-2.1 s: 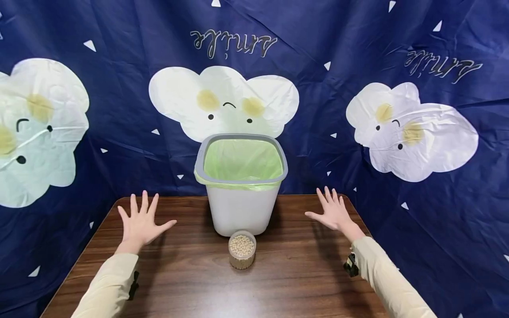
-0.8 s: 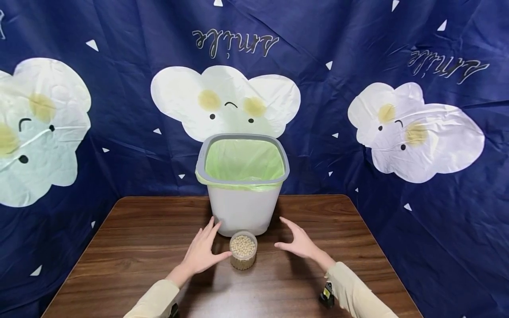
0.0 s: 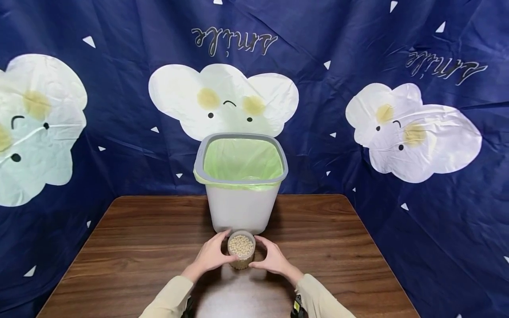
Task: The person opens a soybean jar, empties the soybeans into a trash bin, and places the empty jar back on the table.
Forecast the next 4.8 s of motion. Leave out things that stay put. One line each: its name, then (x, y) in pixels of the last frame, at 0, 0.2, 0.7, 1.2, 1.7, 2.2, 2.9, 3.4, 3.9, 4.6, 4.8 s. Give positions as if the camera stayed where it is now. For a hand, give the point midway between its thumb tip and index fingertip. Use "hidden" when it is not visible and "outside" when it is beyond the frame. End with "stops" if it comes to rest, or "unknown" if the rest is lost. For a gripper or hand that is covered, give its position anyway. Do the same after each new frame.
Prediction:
clear plastic soybean jar: (241, 252) (241, 251) (241, 251) (243, 255) (245, 249) (244, 241) (244, 241) (246, 240) stops
round translucent jar lid: (241, 244) (241, 243) (241, 243) (242, 248) (242, 241) (240, 232) (240, 230) stops
left hand: (228, 245) (229, 245) (230, 247) (231, 251) (229, 244) (225, 235) (227, 232) stops
right hand: (245, 251) (242, 252) (237, 253) (238, 256) (240, 249) (240, 240) (240, 238) stops

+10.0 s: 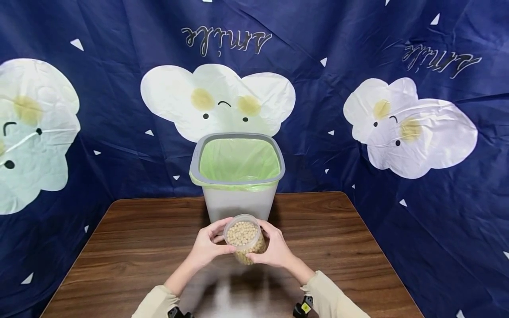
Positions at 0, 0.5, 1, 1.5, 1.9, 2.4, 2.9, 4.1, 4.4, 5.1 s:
clear plastic soybean jar: (246, 240) (247, 234) (248, 236) (254, 234) (260, 235) (263, 236) (268, 238) (275, 234) (279, 232) (285, 232)
round translucent jar lid: (242, 231) (243, 226) (243, 222) (219, 216) (199, 225) (184, 244) (184, 257) stops
left hand: (227, 234) (229, 229) (229, 226) (205, 222) (185, 229) (171, 244) (172, 257) (170, 259) (169, 240) (189, 176)
right hand: (241, 240) (242, 234) (243, 235) (251, 234) (257, 235) (260, 237) (266, 237) (273, 233) (277, 232) (283, 232)

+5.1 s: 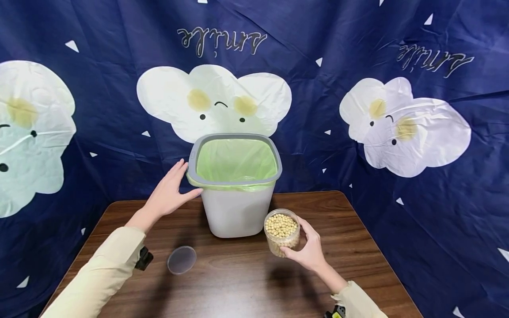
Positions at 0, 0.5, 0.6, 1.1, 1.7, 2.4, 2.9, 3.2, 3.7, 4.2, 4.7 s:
clear plastic soybean jar: (282, 232) (291, 218) (292, 213) (303, 182) (296, 157) (286, 150) (281, 148) (282, 147) stops
right hand: (280, 232) (289, 218) (292, 213) (302, 181) (292, 157) (282, 150) (278, 147) (279, 146) stops

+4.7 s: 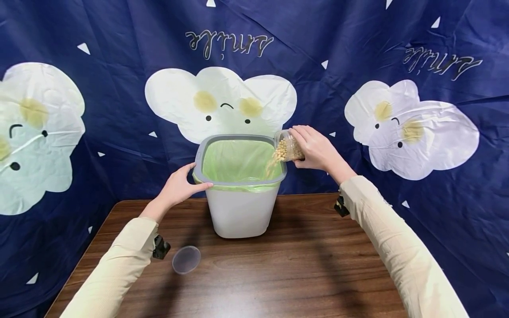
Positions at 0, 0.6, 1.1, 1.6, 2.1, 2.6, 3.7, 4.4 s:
clear plastic soybean jar: (289, 146) (286, 145) (286, 144) (285, 144) (281, 144) (278, 144) (273, 141) (273, 143)
right hand: (286, 145) (283, 145) (283, 145) (282, 144) (278, 144) (276, 142) (270, 139) (270, 139)

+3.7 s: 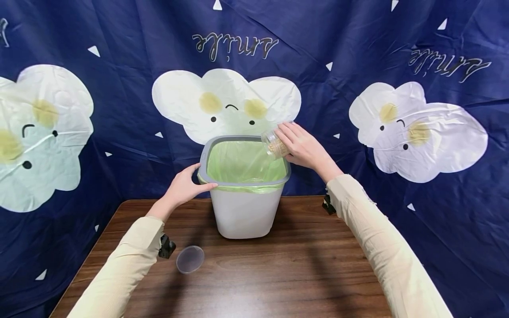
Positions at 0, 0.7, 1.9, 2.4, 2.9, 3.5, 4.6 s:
clear plastic soybean jar: (278, 142) (277, 144) (279, 145) (281, 148) (284, 152) (286, 146) (321, 158)
right hand: (275, 140) (275, 140) (277, 143) (277, 146) (278, 148) (283, 146) (319, 159)

